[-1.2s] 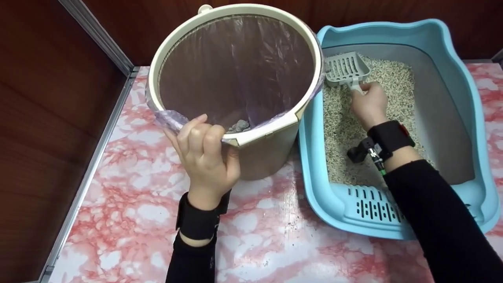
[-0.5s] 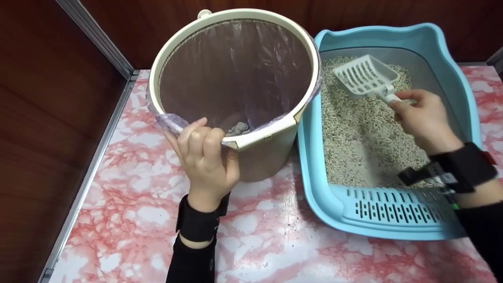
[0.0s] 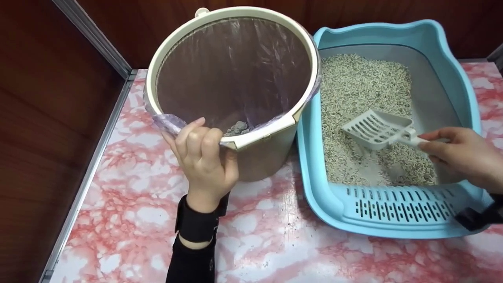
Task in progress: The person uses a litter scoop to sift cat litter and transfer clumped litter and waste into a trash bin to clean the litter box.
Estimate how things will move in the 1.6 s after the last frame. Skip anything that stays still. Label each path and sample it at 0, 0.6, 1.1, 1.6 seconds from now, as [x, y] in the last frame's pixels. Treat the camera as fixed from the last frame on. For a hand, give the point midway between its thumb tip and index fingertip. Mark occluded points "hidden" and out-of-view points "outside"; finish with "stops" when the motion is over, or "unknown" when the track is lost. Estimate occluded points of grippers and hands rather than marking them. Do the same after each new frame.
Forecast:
white slotted litter scoop: hidden [370, 146] [351, 124] [357, 116]

